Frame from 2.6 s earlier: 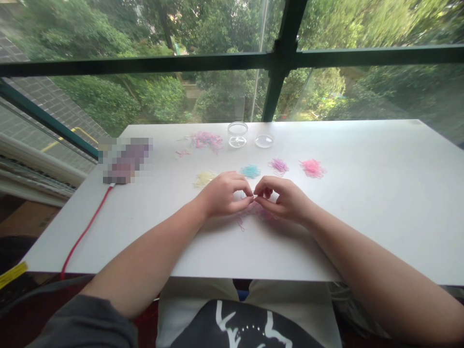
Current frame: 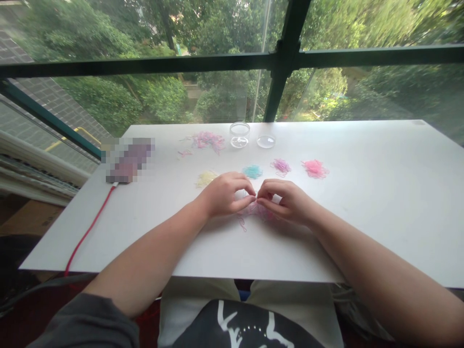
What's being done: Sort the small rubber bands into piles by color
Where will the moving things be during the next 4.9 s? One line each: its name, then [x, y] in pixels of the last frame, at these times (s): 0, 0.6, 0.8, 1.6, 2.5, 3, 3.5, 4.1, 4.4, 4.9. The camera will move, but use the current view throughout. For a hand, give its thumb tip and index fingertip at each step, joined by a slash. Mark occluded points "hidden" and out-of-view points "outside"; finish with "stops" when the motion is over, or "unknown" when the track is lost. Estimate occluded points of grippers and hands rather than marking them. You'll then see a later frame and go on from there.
yellow rubber band: [257, 198] [257, 198] [255, 197] [256, 200] [214, 180] hidden hidden hidden hidden hidden
left hand: [254, 198]/[254, 200] [250, 199]/[249, 201] [253, 198]/[251, 201] [251, 199]/[250, 202] [210, 182]/[214, 182] [231, 188]/[238, 189] [251, 204]/[254, 202] [248, 200]/[250, 201] [248, 197]/[250, 199] [244, 198]/[248, 199]

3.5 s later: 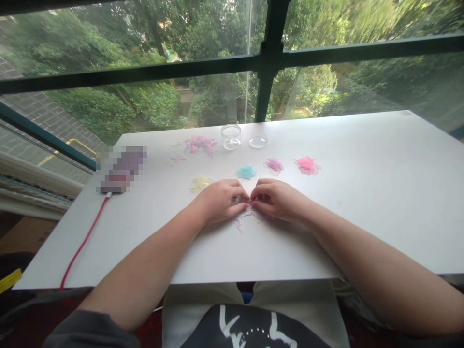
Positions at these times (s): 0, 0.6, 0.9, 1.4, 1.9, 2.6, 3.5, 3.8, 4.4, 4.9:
yellow rubber band: [249, 201] [250, 199] [250, 198] [247, 196] [243, 195] [212, 179] hidden hidden hidden hidden
left hand: [247, 204]/[250, 203] [244, 201]/[246, 202] [244, 198]/[245, 200] [240, 199]/[244, 200] [239, 197]/[243, 198] [208, 183]/[211, 180] [211, 185]/[217, 178] [213, 183]/[217, 184] [210, 194]/[210, 176] [192, 189]/[203, 174]
right hand: [257, 203]/[253, 204] [259, 203]/[257, 205] [261, 202]/[257, 204] [262, 196]/[252, 200] [256, 203]/[253, 206] [259, 195]/[258, 199] stops

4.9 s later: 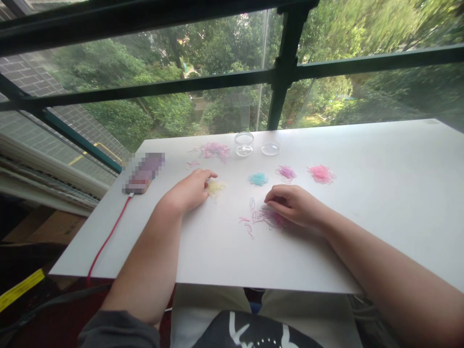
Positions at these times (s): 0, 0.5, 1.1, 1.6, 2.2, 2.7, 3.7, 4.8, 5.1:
left hand: [206, 193]/[216, 178] [218, 204]/[217, 178] [231, 195]/[227, 182] [226, 185]/[222, 181] [215, 198]/[230, 184] [227, 193]/[233, 190] [255, 203]/[258, 194] [262, 206]/[262, 209] [260, 207]/[261, 209]

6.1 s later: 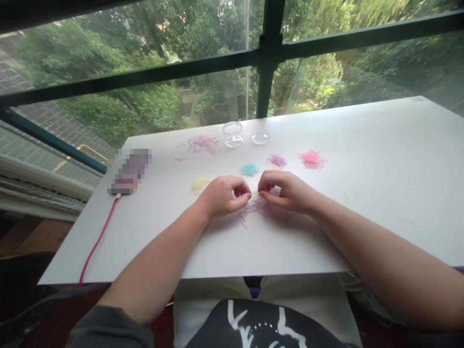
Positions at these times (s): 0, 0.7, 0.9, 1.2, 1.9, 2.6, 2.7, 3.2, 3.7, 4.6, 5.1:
purple rubber band: [254, 194] [257, 193] [261, 183] [272, 177] hidden hidden hidden [250, 193] stops
left hand: [247, 196]/[248, 198] [246, 197]/[247, 201] [236, 194]/[236, 197] [224, 188]/[224, 190] [229, 195]/[230, 195] [238, 196]/[239, 198] [239, 197]/[240, 198] [243, 194]/[244, 196] stops
right hand: [266, 195]/[264, 196] [268, 191]/[268, 193] [275, 182]/[275, 184] [277, 179]/[276, 180] [270, 193]/[266, 194] [257, 196]/[252, 194] [256, 198]/[253, 196] [257, 195]/[256, 197] stops

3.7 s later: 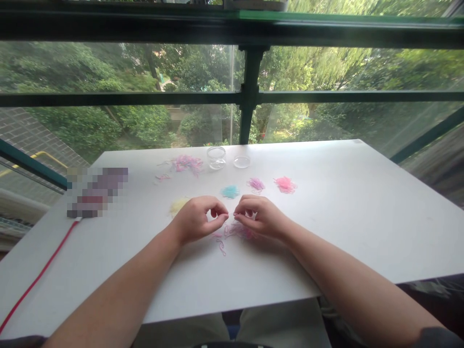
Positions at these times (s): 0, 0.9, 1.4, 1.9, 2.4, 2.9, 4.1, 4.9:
purple rubber band: [231, 215] [231, 216] [233, 217] [262, 189] hidden hidden hidden hidden
right hand: [237, 218]/[237, 220] [237, 220]/[235, 220] [238, 218]/[237, 219] [265, 190]/[263, 191] [272, 185]/[269, 181] [255, 190]/[253, 184] [260, 189]/[256, 185] [254, 185]/[253, 188]

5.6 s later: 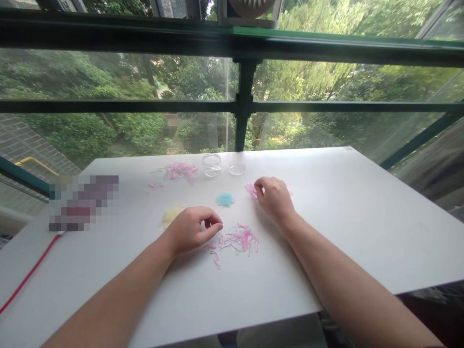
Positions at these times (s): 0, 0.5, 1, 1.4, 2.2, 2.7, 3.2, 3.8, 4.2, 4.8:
pink rubber band: hidden hidden [263, 188] [257, 192] [229, 215] [286, 189] [284, 191] hidden hidden hidden
left hand: [218, 226]/[219, 230] [217, 227]/[218, 230] [217, 226]/[218, 229] [218, 225]/[219, 228] [222, 221]/[224, 222] [216, 221]/[215, 222] [214, 221]/[213, 221] [215, 221]/[214, 222] stops
right hand: [258, 187]/[255, 190] [263, 190]/[257, 188] [267, 188]/[263, 185] [259, 191]/[258, 189] [236, 218]/[233, 217] [291, 189]/[291, 182] [289, 191]/[288, 185] [297, 183]/[290, 181] [281, 193]/[277, 192] [287, 184]/[284, 184]

